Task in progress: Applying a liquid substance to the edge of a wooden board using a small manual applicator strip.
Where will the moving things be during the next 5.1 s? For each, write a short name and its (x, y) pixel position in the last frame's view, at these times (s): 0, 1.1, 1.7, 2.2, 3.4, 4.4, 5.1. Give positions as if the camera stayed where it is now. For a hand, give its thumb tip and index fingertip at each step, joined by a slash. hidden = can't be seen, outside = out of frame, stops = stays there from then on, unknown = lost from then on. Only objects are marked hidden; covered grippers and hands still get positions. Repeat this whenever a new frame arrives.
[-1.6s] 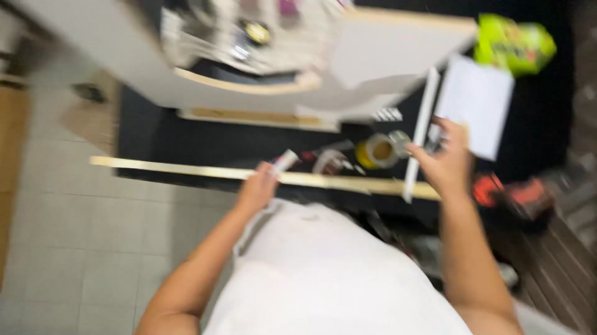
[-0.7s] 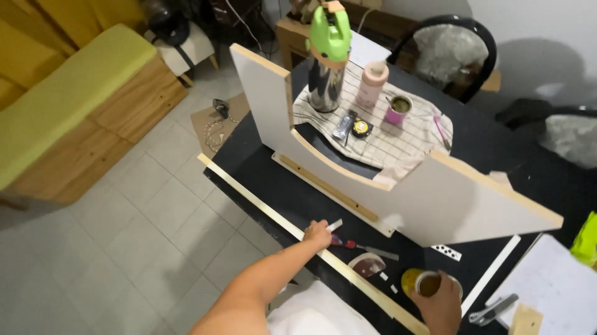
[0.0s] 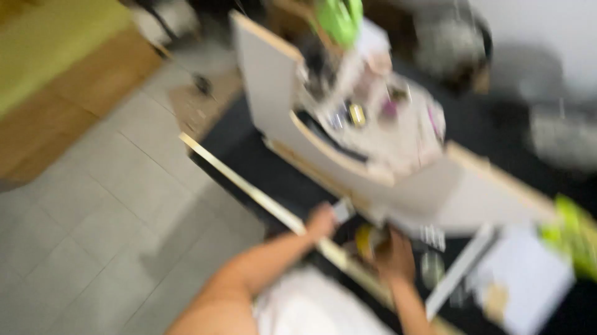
small white applicator strip: (340, 208) (311, 199) (328, 199) (324, 200) (318, 197) (323, 185) (324, 147)
open yellow glue can: (372, 242) (327, 195) stops
left hand: (335, 221)/(333, 217) (300, 201)/(303, 197) (319, 201)/(321, 200) (318, 201)/(321, 198) (313, 201)/(316, 194) (314, 190)/(321, 185) (317, 156)/(321, 160)
right hand: (367, 252)/(390, 222) (317, 214)/(337, 183) (358, 242)/(376, 229) (366, 244)/(380, 237) (369, 245)/(381, 238) (396, 240)/(408, 235) (499, 182)/(525, 174)

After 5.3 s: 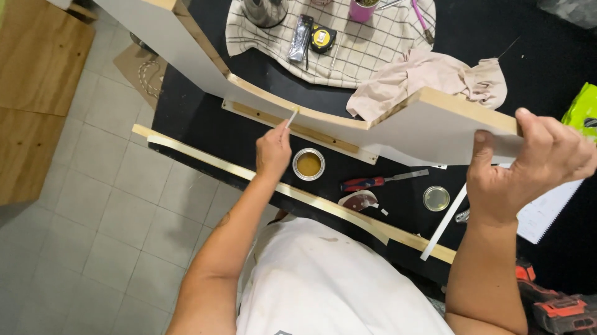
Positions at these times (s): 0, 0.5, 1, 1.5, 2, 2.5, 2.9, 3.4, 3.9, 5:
small white applicator strip: (291, 119) (291, 118) (336, 132) (340, 135) (285, 118) (291, 119) (332, 128) (325, 128) (351, 133) (291, 118)
left hand: (286, 130)/(288, 120) (287, 132)/(286, 118) (328, 147)/(331, 126) (335, 149)/(339, 128) (283, 132)/(278, 116) (288, 135)/(284, 116) (325, 142)/(328, 122) (323, 145)/(318, 126) (346, 149)/(346, 126) (287, 133)/(285, 112)

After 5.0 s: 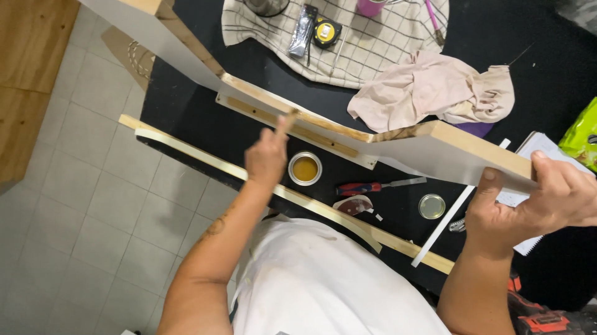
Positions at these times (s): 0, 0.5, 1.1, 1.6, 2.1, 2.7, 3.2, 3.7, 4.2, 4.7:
small white applicator strip: (289, 122) (279, 121) (269, 110) (262, 107) (323, 134) (295, 125) (305, 129) (312, 130) (273, 114) (261, 106)
left hand: (285, 136)/(283, 115) (275, 131)/(279, 131) (261, 123)/(271, 126) (256, 123)/(265, 125) (314, 153)/(322, 132) (290, 141)/(300, 114) (301, 146)/(310, 121) (310, 145)/(317, 124) (260, 134)/(275, 107) (251, 128)/(263, 101)

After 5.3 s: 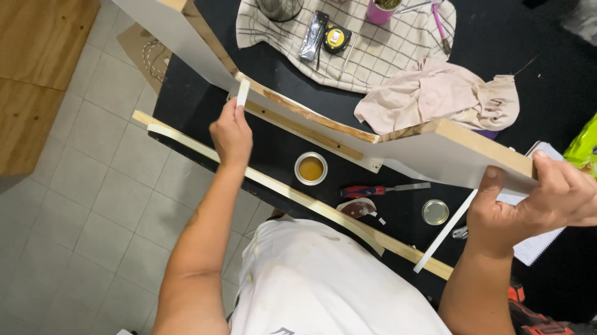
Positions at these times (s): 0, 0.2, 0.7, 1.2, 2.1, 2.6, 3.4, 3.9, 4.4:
small white applicator strip: (243, 93) (273, 132) (313, 137) (319, 146) (330, 164) (314, 165) (296, 174) (296, 170) (289, 176)
left hand: (238, 108)/(238, 98) (266, 142)/(266, 127) (314, 140)/(301, 118) (336, 162)/(329, 133) (328, 173)/(318, 163) (296, 174)/(303, 176) (293, 184)/(299, 169) (293, 177)/(300, 169) (280, 181)/(289, 169)
right hand: (496, 167)/(538, 154) (498, 166)/(539, 154) (491, 168)/(533, 156) (483, 170)/(525, 157) (472, 173)/(517, 158) (474, 174)/(518, 162) (473, 174)/(518, 162) (473, 175)/(517, 159) (472, 172)/(516, 157)

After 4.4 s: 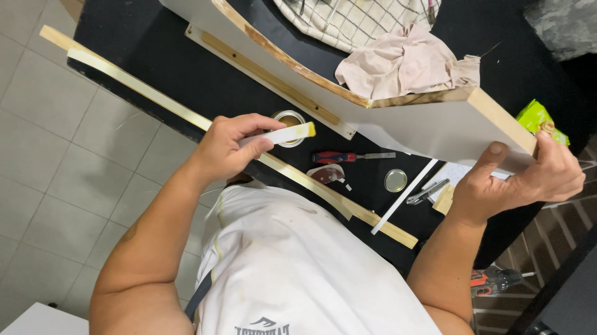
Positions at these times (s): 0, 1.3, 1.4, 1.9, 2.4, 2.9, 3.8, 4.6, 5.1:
small white applicator strip: (283, 136) (354, 115) (363, 121) (390, 119) (378, 118) (413, 108) (429, 108) (387, 116) (361, 110)
left hand: (272, 141)/(283, 127) (346, 136)/(355, 115) (361, 137)/(371, 117) (378, 142)/(390, 114) (366, 136)/(382, 114) (392, 127)/(410, 99) (409, 127)/(435, 100) (375, 139)/(389, 112) (352, 129)/(361, 107)
right hand: (502, 146)/(538, 134) (487, 146)/(520, 141) (486, 146)/(519, 140) (485, 144)/(520, 140) (478, 142)/(513, 134) (481, 140)/(516, 131) stops

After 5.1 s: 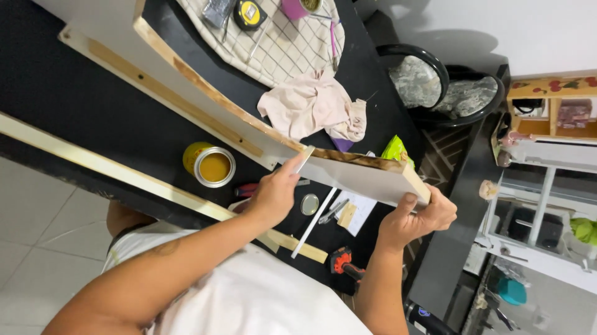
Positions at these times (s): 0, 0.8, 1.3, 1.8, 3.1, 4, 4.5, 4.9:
small white applicator strip: (302, 160) (238, 170) (200, 176) (206, 174) (214, 181) (128, 44) (145, 68) (165, 86)
left hand: (295, 178)/(302, 156) (194, 180)/(204, 183) (197, 186)/(201, 169) (198, 178)/(204, 169) (203, 193)/(215, 191) (118, 66)/(128, 39) (126, 91)/(152, 61) (139, 108)/(170, 81)
right hand: (413, 198)/(425, 188) (415, 203)/(422, 192) (414, 201)/(424, 192) (415, 203)/(425, 193) (424, 207)/(434, 192) (381, 183)/(401, 176) (386, 186)/(405, 181) (387, 188)/(408, 183)

